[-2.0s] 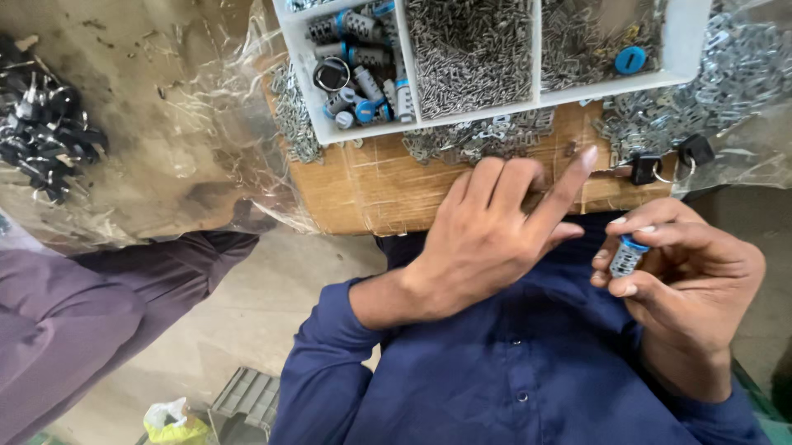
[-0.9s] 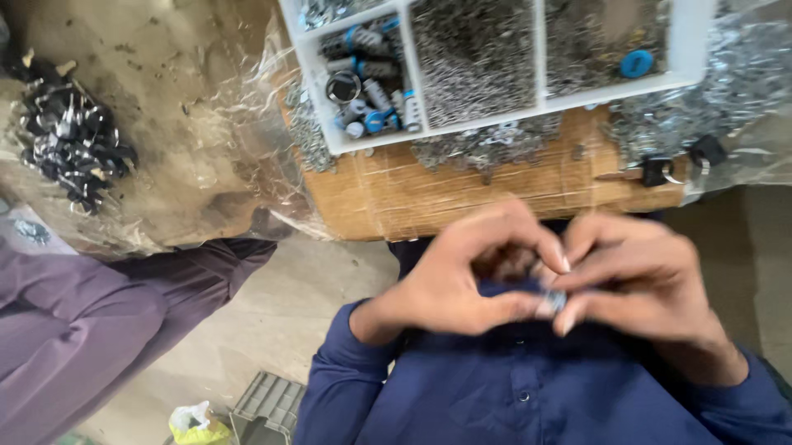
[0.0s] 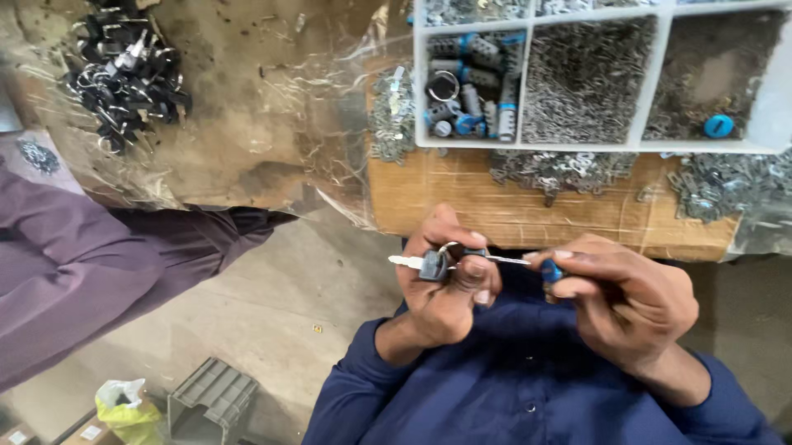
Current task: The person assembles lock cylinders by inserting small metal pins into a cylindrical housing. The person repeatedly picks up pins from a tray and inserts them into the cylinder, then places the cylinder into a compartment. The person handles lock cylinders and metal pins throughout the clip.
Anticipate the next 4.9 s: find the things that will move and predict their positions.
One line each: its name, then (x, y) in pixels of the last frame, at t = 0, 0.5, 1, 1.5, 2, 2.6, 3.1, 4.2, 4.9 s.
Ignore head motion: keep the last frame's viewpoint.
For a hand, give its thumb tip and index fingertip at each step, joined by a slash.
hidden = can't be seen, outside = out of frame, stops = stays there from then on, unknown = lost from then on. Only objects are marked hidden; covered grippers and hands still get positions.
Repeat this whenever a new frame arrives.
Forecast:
grey lock cylinder with blue cap: (551, 273) (543, 299) (535, 324) (567, 328) hidden hidden hidden hidden hidden
pair of black-headed keys on a ring: (447, 260) (503, 325) (503, 357) hidden hidden hidden hidden hidden hidden
grey lock cylinder with blue cap: hidden hidden hidden hidden hidden (669, 15) (654, 44) (653, 47) (639, 65)
left hand: (475, 260)/(475, 245) (489, 321)/(526, 299) (501, 356)/(537, 350) (522, 347)/(529, 340) (481, 131)/(444, 61) (551, 128)/(550, 96) (577, 73)/(583, 47) (597, 57)/(592, 37) (624, 51)/(619, 29)
right hand: (560, 259)/(562, 250) (568, 288)/(562, 273) (548, 322)/(532, 294) (570, 324)/(558, 314) (630, 279)/(640, 213) outside (636, 73)/(679, 10) (631, 81)/(690, 26) (619, 97)/(666, 53)

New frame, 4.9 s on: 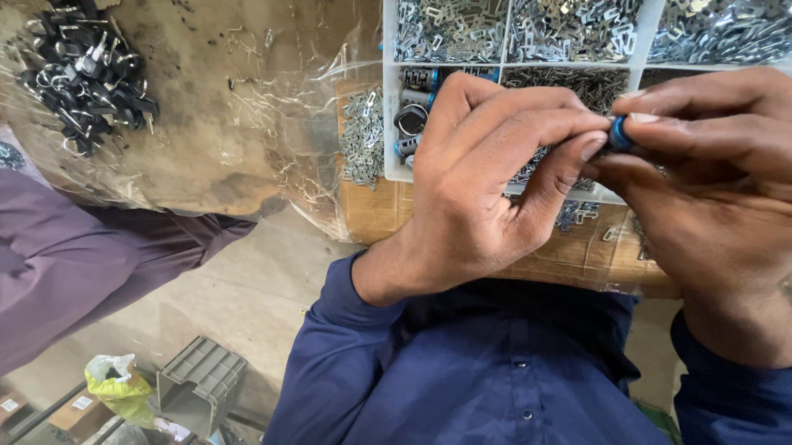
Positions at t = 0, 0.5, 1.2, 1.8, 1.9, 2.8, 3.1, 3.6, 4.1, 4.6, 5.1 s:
grey lock cylinder with blue cap: (618, 136) (621, 137) (643, 103) (638, 117) (631, 122) (621, 137) (650, 110) (630, 128) (640, 116) (637, 131) (638, 119)
left hand: (601, 137)/(597, 118) (590, 144)/(584, 128) (580, 126)/(574, 116) (582, 131)/(579, 114) (601, 129)/(595, 117) (598, 146)/(596, 129) (565, 138)/(556, 112) (591, 146)/(586, 131) (571, 121)/(577, 103) (598, 146)/(607, 125) (583, 139)/(589, 115)
right hand: (596, 161)/(644, 132) (601, 150)/(659, 111) (628, 141)/(687, 96) (631, 151)/(686, 104) (630, 152)/(684, 116) (598, 166)/(647, 129) (618, 142)/(675, 86) (617, 152)/(671, 109) (626, 143)/(675, 100) (609, 150)/(672, 118) (619, 141)/(669, 93)

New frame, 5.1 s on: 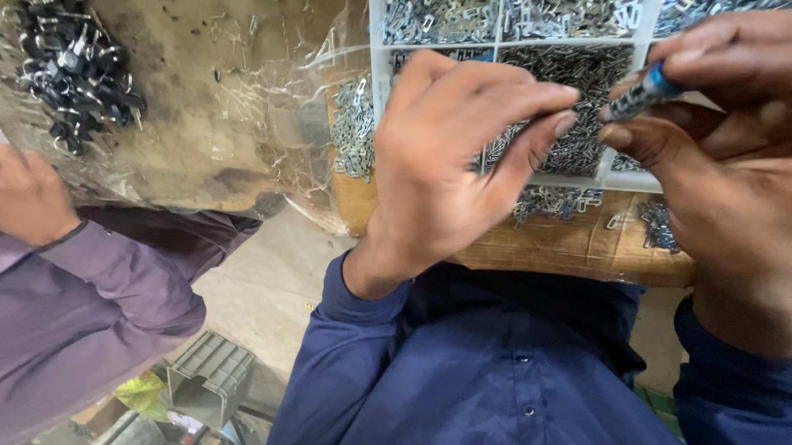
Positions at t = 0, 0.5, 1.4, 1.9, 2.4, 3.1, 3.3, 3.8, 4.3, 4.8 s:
grey lock cylinder with blue cap: (640, 95) (636, 105) (645, 88) (605, 157) (708, 351) outside outside (686, 347) (495, 342) (526, 325)
pair of black-headed keys on a ring: hidden hidden hidden hidden hidden (680, 357) (740, 266) (701, 287) stops
left hand: (579, 118)/(582, 92) (597, 130)/(589, 111) (591, 123)/(580, 108) (568, 169)/(545, 133) outside (638, 392)/(673, 380) (710, 297)/(732, 283) (466, 292)/(477, 290) (437, 280)/(387, 219) (438, 313)/(430, 326)
right hand: (621, 120)/(672, 65) (620, 128)/(676, 99) (634, 126)/(687, 84) (640, 147)/(680, 110) (691, 372)/(737, 364) (788, 388)/outside (778, 318)/outside (654, 358)/(719, 338) (495, 354)/(502, 333) (518, 342)/(536, 314)

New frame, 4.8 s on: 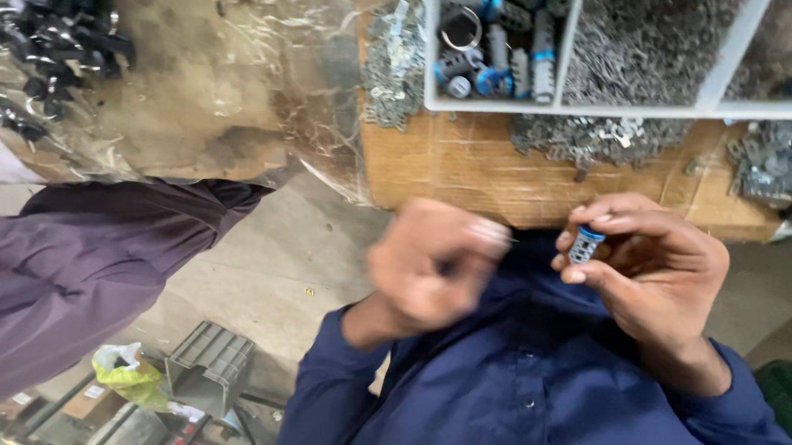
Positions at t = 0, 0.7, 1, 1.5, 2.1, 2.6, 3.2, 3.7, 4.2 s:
grey lock cylinder with blue cap: (585, 245) (604, 257) (590, 253) (587, 247) (566, 272) (588, 242) (650, 277) (621, 254) (557, 283)
left hand: (492, 230)/(492, 234) (542, 241)/(549, 203) (501, 233)/(517, 227) (580, 250)/(598, 239) (464, 193)/(426, 144) (520, 244)/(526, 250) (644, 264)/(645, 221) (608, 267)/(633, 256) (493, 223)/(473, 169)
right hand: (576, 264)/(596, 230) (589, 276)/(605, 239) (584, 271)/(601, 235) (579, 264)/(598, 223) (566, 278)/(569, 247) (587, 264)/(604, 221) (638, 292)/(658, 251) (617, 274)/(633, 230) (559, 296)/(560, 261)

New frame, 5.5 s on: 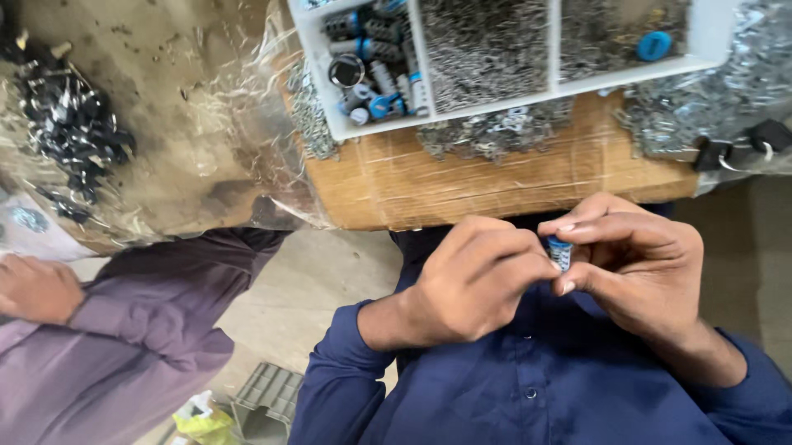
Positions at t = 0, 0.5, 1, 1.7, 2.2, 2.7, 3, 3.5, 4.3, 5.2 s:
grey lock cylinder with blue cap: (558, 253) (659, 254) (608, 240) (769, 226) (503, 260) hidden hidden hidden hidden hidden
pair of black-headed keys on a ring: (742, 148) (742, 148) (742, 148) (689, 219) (446, 280) hidden hidden hidden hidden hidden
grey lock cylinder with blue cap: hidden hidden hidden hidden hidden hidden hidden (437, 60) outside (579, 7)
left hand: (544, 265)/(555, 256) (611, 214)/(625, 166) (590, 256)/(610, 244) (663, 243)/(693, 206) (462, 266)/(448, 254) (357, 94)/(308, 59) (419, 26)/outside (432, 75)/(431, 71) (497, 38)/(486, 19) outside
right hand: (561, 268)/(563, 231) (643, 281)/(663, 236) (602, 261)/(620, 214) (781, 244)/(779, 230) (519, 262)/(506, 241) (644, 154)/(636, 75) (605, 6)/outside (532, 48)/(507, 3) (558, 21)/outside (570, 48)/outside

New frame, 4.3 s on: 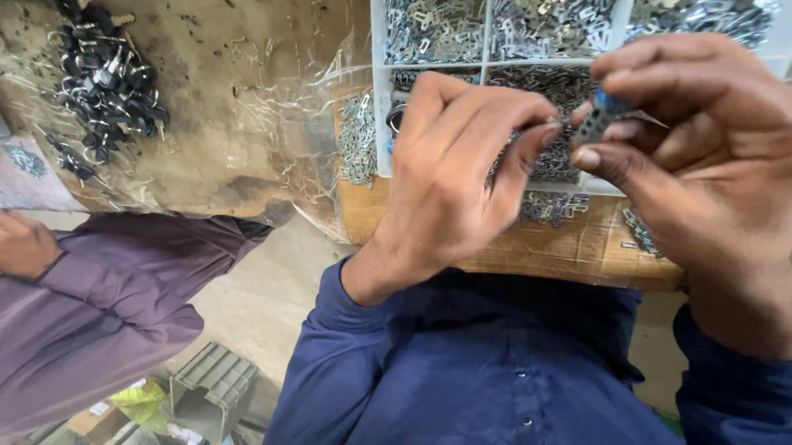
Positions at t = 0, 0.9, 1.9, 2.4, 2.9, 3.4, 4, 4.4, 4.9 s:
grey lock cylinder with blue cap: (598, 119) (605, 128) (604, 135) (614, 121) (630, 118) (624, 116) (614, 126) stops
left hand: (534, 141)/(532, 128) (575, 123)/(569, 114) (557, 131)/(547, 124) (567, 124)/(561, 110) (564, 108)/(551, 95) (573, 105)/(550, 90) (592, 123)/(581, 115) (589, 129)/(587, 107) (580, 136)/(577, 115)
right hand: (588, 141)/(625, 89) (588, 155)/(640, 117) (591, 148)/(629, 107) (604, 145)/(641, 100) (615, 149)/(651, 100) (596, 142)/(647, 95) (595, 147)/(644, 114) (600, 148)/(651, 105) (601, 151)/(647, 107)

